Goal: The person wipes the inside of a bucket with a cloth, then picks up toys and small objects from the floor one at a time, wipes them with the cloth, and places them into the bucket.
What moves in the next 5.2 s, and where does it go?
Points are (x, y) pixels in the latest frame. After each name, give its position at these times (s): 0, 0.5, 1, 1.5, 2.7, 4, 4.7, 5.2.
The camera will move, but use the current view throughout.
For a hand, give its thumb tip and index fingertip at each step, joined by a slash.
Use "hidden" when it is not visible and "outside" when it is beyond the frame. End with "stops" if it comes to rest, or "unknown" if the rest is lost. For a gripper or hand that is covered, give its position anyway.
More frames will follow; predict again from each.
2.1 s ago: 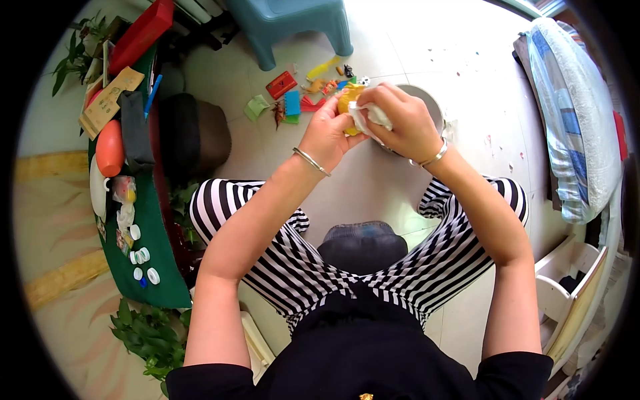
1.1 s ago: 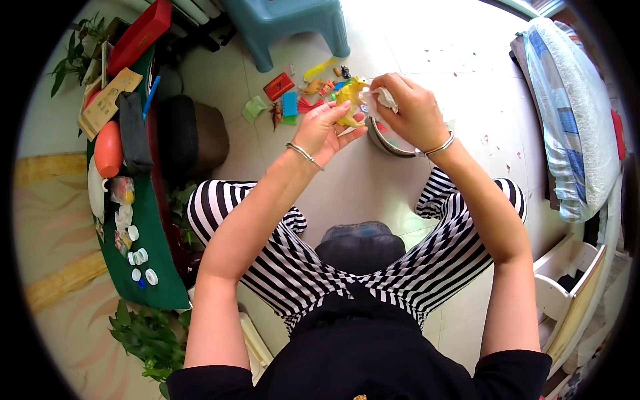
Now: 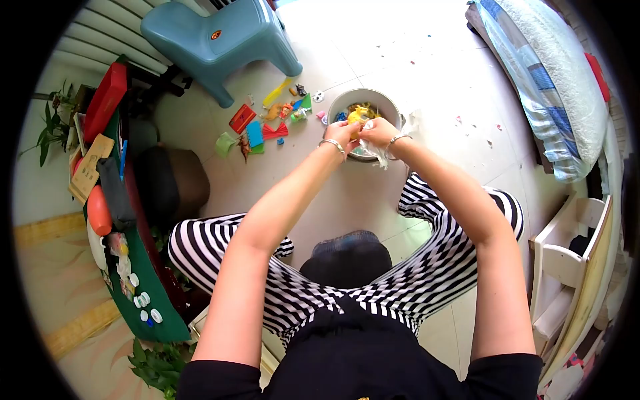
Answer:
white cloth: (375, 150) (358, 150) (281, 154) (270, 152) (318, 150) (278, 130) (293, 98) (299, 104)
blue ridged toy: (254, 133) (254, 133) (254, 133) (255, 132) (263, 147) (286, 155) (276, 150) (283, 149)
left hand: (358, 123)/(358, 121) (331, 144)/(329, 141) (258, 150)/(257, 149) (254, 141)/(248, 139) (242, 139)/(273, 130) (263, 137)/(294, 133) (260, 138)/(281, 136) (269, 141)/(285, 136)
right hand: (356, 133)/(360, 138) (349, 133)/(351, 133) (272, 143)/(273, 141) (262, 142)/(265, 143) (294, 102)/(295, 119) (284, 125)/(286, 114) (291, 114)/(292, 104) (298, 117)/(296, 108)

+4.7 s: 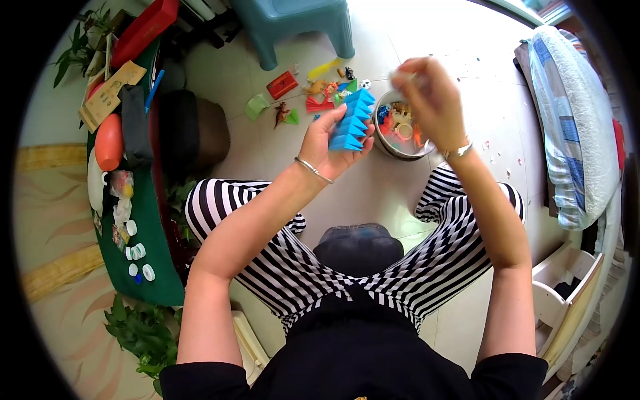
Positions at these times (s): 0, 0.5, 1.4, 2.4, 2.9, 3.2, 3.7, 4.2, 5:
white cloth: (402, 78) (401, 86) hidden hidden (376, 114) (399, 84) (410, 79) (377, 140) (416, 163)
blue ridged toy: (352, 121) (358, 123) (360, 109) (350, 101) (352, 114) (353, 134) (347, 130) (340, 125) (385, 128)
left hand: (342, 104)/(361, 110) (350, 110)/(364, 111) (360, 117)/(358, 99) (333, 95)/(343, 96) (334, 91)/(357, 93) (341, 93)/(366, 111) (331, 91)/(370, 105) (324, 88)/(352, 102) (388, 129)/(383, 112)
right hand: (394, 92)/(399, 83) (397, 97)/(397, 89) (395, 90)/(401, 81) (393, 101)/(397, 95) (371, 113)/(374, 105) (380, 93)/(384, 86) (390, 89)/(397, 79) (375, 141)/(373, 134) (397, 138)/(397, 142)

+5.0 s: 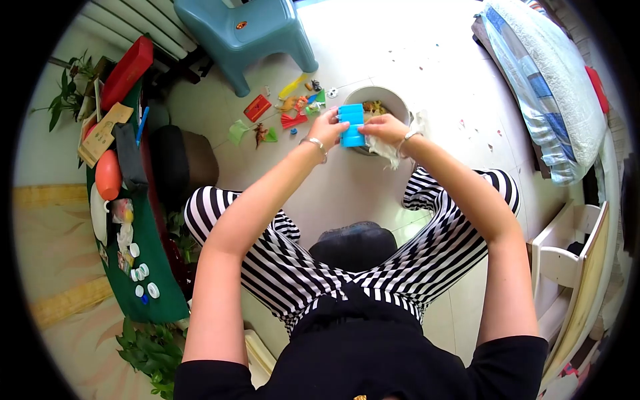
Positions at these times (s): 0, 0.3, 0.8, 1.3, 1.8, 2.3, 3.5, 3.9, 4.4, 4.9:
white cloth: (383, 148) (395, 135) (394, 146) (327, 143) (311, 143) (311, 138) (342, 146) (336, 149) (336, 151) (326, 147)
blue ridged toy: (351, 125) (375, 115) (382, 137) stops
red pleated paper fan: (293, 120) (293, 120) (293, 120) (293, 120) (298, 117) (301, 110) (329, 125) (322, 133) (314, 124) (314, 119)
left hand: (349, 122)/(344, 109) (374, 113)/(368, 103) (376, 128)/(372, 119) (303, 134)/(302, 130) (293, 122)/(293, 117) (299, 117)/(296, 117) (326, 133)/(330, 134) (318, 129)/(323, 126) (305, 121)/(308, 116) (301, 117)/(304, 115)
right hand: (359, 129)/(362, 133) (380, 116)/(381, 121) (389, 125)/(391, 131) (316, 123)/(320, 126) (300, 129)/(305, 128) (301, 119)/(302, 126) (331, 118)/(329, 122) (330, 124)/(327, 129) (321, 120)/(322, 114) (319, 121)/(320, 118)

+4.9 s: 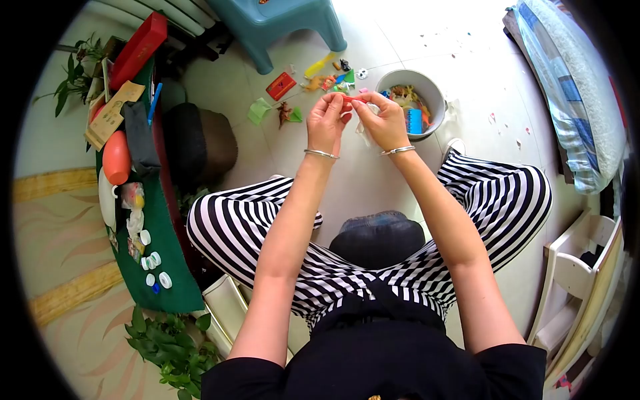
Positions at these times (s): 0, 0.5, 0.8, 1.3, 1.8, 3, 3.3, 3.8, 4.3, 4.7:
white cloth: (363, 132) (382, 123) (389, 123) (376, 126) (371, 138) (338, 130) (360, 134) (363, 139) (391, 127) (402, 128)
red pleated paper fan: (351, 100) (356, 99) (365, 107) (363, 86) (344, 84) (330, 86) (342, 87) (349, 92) (385, 86) (398, 85)
left hand: (336, 98)/(340, 95) (344, 97)/(348, 97) (358, 110)/(361, 110) (354, 99)/(357, 98) (341, 96)/(344, 96) (331, 99)/(334, 100) (343, 101)/(346, 98) (348, 102)/(352, 105) (381, 97)/(381, 97) (394, 98)/(392, 97)
right hand: (357, 103)/(358, 100) (368, 100)/(367, 93) (376, 104)/(373, 96) (364, 97)/(368, 96) (362, 109)/(363, 111) (332, 126)/(329, 119) (354, 99)/(358, 96) (363, 103)/(363, 103) (394, 96)/(396, 96) (404, 97)/(403, 98)

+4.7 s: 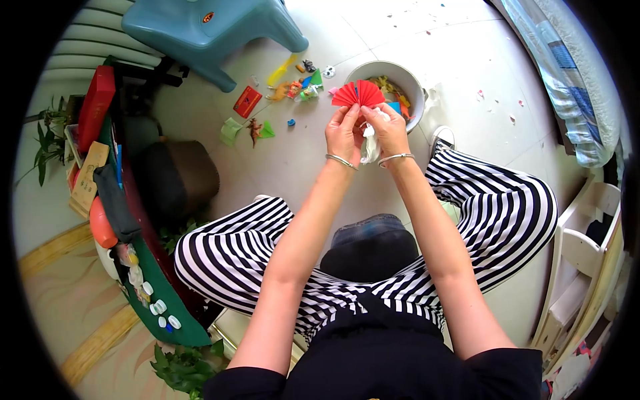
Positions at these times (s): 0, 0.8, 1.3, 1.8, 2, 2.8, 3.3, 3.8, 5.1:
white cloth: (370, 144) (359, 148) (345, 164) (351, 164) (361, 155) (358, 173) (357, 170) (358, 162) (312, 139)
red pleated paper fan: (358, 94) (328, 129) (311, 143) (321, 138) (331, 130) (332, 121) (346, 113) (355, 107) (379, 100)
left hand: (357, 108)/(355, 108) (327, 141)/(329, 129) (318, 149)/(319, 142) (304, 121)/(312, 125) (320, 129)/(321, 128) (318, 124)/(319, 118) (328, 116)/(324, 104) (341, 114)/(338, 109) (298, 124)/(297, 122)
right hand: (367, 107)/(367, 107) (347, 147)/(353, 131) (337, 163)/(337, 152) (345, 157)/(346, 151) (351, 148)/(353, 142) (346, 135)/(341, 132) (351, 129)/(348, 127) (359, 120)/(356, 125) (307, 112)/(309, 113)

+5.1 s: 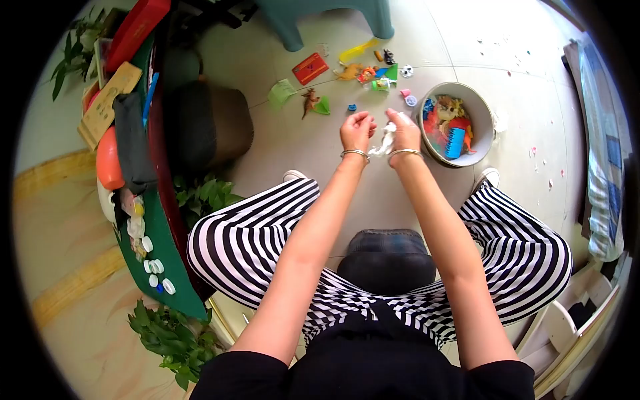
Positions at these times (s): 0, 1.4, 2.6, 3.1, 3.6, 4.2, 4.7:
white cloth: (385, 140) (389, 161) (458, 245) (448, 226) (440, 233) (459, 234) (445, 236)
green folded paper: (321, 106) (383, 117) (457, 156) (451, 156) (446, 174) (474, 156) (430, 170)
left hand: (371, 117)/(369, 114) (371, 124)/(377, 121) (444, 179)/(450, 176) (429, 166)/(433, 169) (447, 203)/(461, 168) (357, 120)/(409, 121) (410, 165)/(410, 159)
right hand: (390, 111)/(391, 112) (383, 125)/(385, 124) (470, 187)/(460, 166) (449, 186)/(449, 173) (443, 190)/(448, 182) (469, 187)/(476, 166) (434, 198)/(438, 176)

